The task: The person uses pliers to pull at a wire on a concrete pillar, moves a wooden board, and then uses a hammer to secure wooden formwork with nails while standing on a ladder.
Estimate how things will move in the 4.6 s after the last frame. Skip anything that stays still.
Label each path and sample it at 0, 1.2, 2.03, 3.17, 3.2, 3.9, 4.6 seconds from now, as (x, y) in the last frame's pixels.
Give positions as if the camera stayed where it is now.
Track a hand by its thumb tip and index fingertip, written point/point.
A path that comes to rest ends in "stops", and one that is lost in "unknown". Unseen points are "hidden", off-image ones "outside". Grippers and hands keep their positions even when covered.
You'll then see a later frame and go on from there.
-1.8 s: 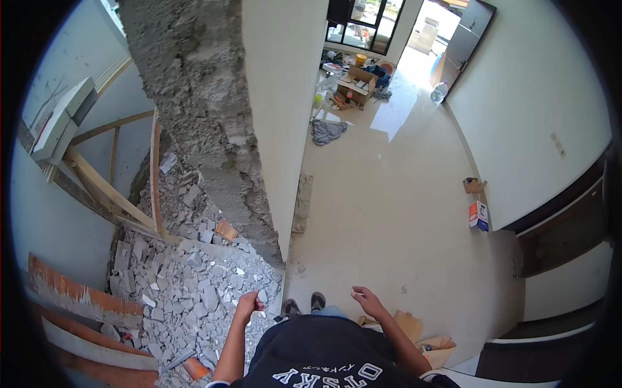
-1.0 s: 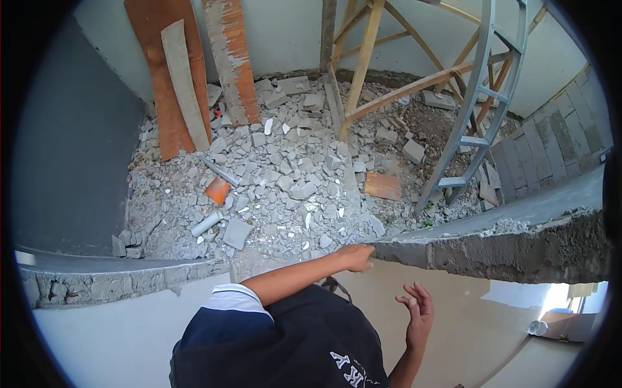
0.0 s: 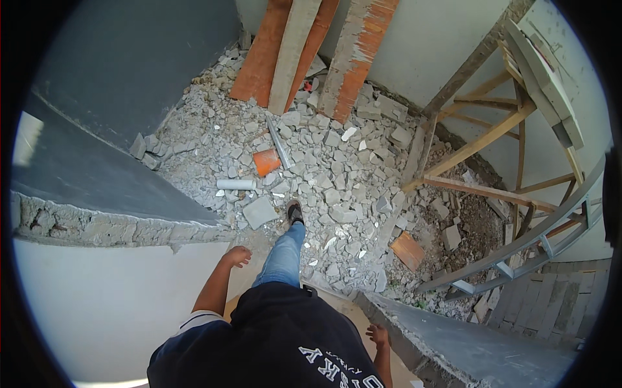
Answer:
cement-stained orange plywood board: (358, 53) (358, 53) (381, 36) (355, 53) (358, 51) (336, 50) (337, 52)
left hand: (251, 253)/(251, 255) (246, 173)/(245, 183) (292, 55)/(290, 59) outside outside outside/(325, 4) outside
right hand: (371, 326)/(369, 324) (393, 131)/(393, 134) outside outside outside (422, 88)/(421, 99) (545, 66)/(548, 74)

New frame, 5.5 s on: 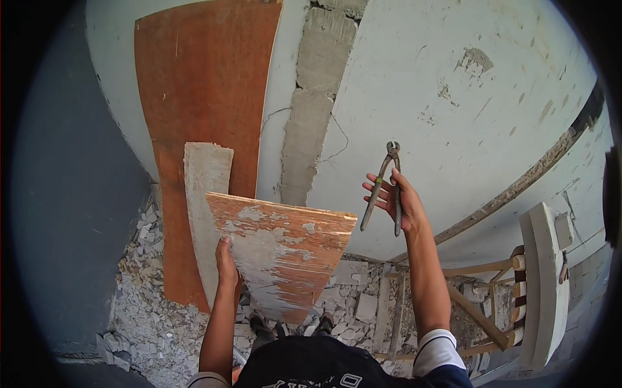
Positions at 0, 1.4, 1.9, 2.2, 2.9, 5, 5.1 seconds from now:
cement-stained orange plywood board: (282, 254) (275, 253) (276, 252) (277, 253) (261, 261) (242, 262) (243, 262)
long metal pincer pliers: (387, 179) (331, 145) (337, 141) (338, 140) (322, 140) stops
thin tie wire: (345, 139) (345, 139) (341, 132) (339, 129) (334, 122) hidden hidden
left hand: (227, 237)/(233, 229) (220, 241)/(225, 232) (220, 240)/(225, 232) (220, 240)/(225, 231) (205, 251)/(208, 240) (185, 245)/(190, 236) (187, 251)/(190, 241)
right hand: (396, 169)/(383, 174) (338, 137)/(338, 146) (344, 134)/(346, 144) (340, 129)/(337, 137) (319, 124)/(318, 134) (325, 131)/(324, 139) (328, 133)/(329, 140)

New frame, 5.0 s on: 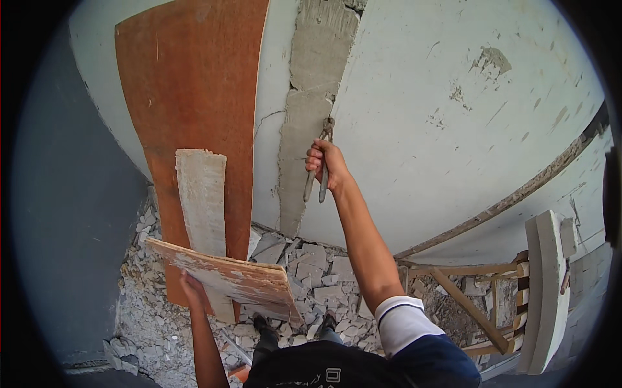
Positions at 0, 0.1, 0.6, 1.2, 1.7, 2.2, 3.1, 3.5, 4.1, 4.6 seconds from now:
cement-stained orange plywood board: (238, 282) (240, 281) (268, 274) (266, 273) (266, 269) (266, 274) (267, 271) (234, 298) (236, 289) (244, 281)
long metal pincer pliers: (322, 155) (321, 155) (322, 153) (323, 157) (325, 150) (355, 150) (341, 155) (324, 155) (335, 147) (326, 150)
thin tie wire: hidden hidden (299, 143) hidden hidden (367, 138) (354, 138) (353, 138) stops
left hand: (182, 269)/(188, 257) (184, 273)/(189, 261) (214, 265)/(215, 252) (212, 263)/(214, 250) (213, 260)/(220, 249) (211, 264)/(217, 253) (210, 263)/(216, 250) (180, 290)/(186, 273) (180, 283)/(184, 266) (188, 276)/(191, 260)
right hand: (320, 148)/(319, 156) (324, 149)/(326, 155) (314, 143)/(315, 151) (325, 142)/(326, 147) (320, 151)/(322, 157) (354, 147)/(357, 147) (336, 173)/(336, 171) (329, 158)/(315, 147) (334, 167)/(346, 163) (332, 151)/(322, 155)

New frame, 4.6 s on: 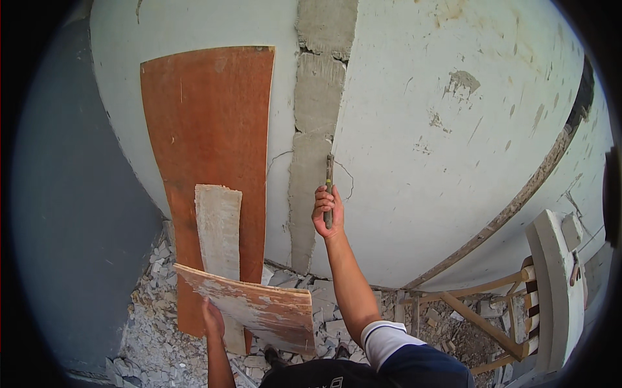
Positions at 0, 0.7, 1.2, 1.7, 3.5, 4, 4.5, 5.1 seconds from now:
cement-stained orange plywood board: (258, 307) (257, 308) (261, 309) (254, 311) (252, 326) (299, 338) (314, 340) (310, 348)
thin tie wire: (348, 175) (349, 172) (350, 170) (351, 168) (349, 166) (345, 173) (305, 182) (342, 146)
left hand: (204, 299)/(207, 286) (205, 298)/(207, 286) (207, 302)/(208, 289) (203, 302)/(206, 289) (210, 317)/(217, 309) (253, 334)/(259, 327) (263, 336)/(269, 335) (261, 343)/(264, 341)
right hand: (335, 187)/(326, 190) (333, 196)/(339, 194) (321, 194)/(329, 193) (330, 178)/(318, 184) (329, 179)/(322, 185) (331, 193)/(335, 184) (325, 187)/(314, 185) (329, 185)/(314, 183)

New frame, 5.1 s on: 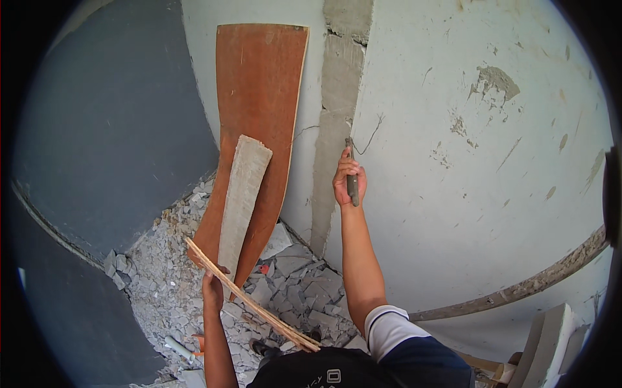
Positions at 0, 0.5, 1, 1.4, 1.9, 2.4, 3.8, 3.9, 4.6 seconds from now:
cement-stained orange plywood board: (249, 302) (257, 303) (260, 301) (258, 302) (248, 307) (248, 309) (252, 297) (252, 297) (293, 215)
long metal pincer pliers: (352, 171) (351, 174) (343, 172) (352, 174) (342, 174) (347, 174) (346, 182) (345, 184) (369, 354)
left hand: (211, 270)/(218, 273) (214, 269)/(220, 273) (216, 266)/(223, 270) (216, 264)/(223, 267) (212, 265)/(220, 270) (211, 261)/(217, 266) (205, 253)/(213, 256) (206, 254)/(214, 256) (251, 177)/(255, 171)
right hand: (343, 171)/(332, 164) (342, 176)/(358, 170) (347, 162)/(337, 159) (344, 175)/(354, 171) (341, 167)/(338, 172) (342, 178)/(348, 179) (345, 178)/(345, 179) (345, 181)/(342, 182) (364, 357)/(367, 356)

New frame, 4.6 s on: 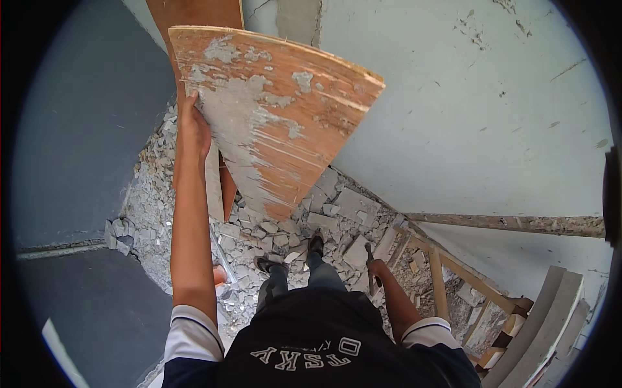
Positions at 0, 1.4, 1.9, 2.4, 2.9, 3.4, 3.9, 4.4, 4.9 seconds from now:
cement-stained orange plywood board: (270, 116) (331, 132) stops
long metal pincer pliers: (371, 267) (332, 223) (285, 238) (220, 266) (184, 272) (215, 379) outside outside (542, 363)
left hand: (193, 91)/(201, 82) (273, 343)/(278, 343) (256, 354)/(260, 352) (266, 370)/(271, 366) (285, 357)/(289, 352) outside outside outside (536, 366)/(548, 358)
right hand: (367, 271)/(370, 268) (333, 227)/(336, 226) (285, 243)/(288, 242) (223, 270)/(226, 267) (188, 274)/(187, 271) (213, 376)/(214, 375) outside outside outside

